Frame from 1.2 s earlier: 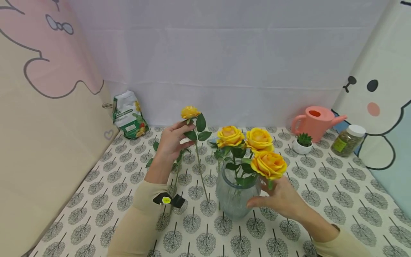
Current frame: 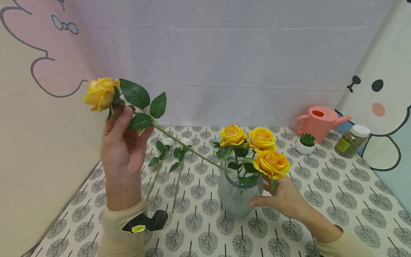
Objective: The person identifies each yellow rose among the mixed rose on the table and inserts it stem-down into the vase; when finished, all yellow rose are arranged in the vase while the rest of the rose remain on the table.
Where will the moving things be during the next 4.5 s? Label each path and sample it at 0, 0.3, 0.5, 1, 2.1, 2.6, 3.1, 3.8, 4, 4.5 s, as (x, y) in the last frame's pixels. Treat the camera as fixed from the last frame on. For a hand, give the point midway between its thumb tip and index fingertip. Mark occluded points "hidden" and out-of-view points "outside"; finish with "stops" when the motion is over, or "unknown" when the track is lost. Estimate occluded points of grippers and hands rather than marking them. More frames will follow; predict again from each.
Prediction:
yellow rose with leafy stem: (103, 94) (118, 99) (146, 107) (166, 116) (198, 115) (209, 124) (219, 133) (225, 138) (227, 140) (230, 141)
left hand: (124, 108) (139, 113) (162, 119) (179, 124) (207, 127) (217, 135) (225, 144) (226, 144) (226, 146) (229, 148)

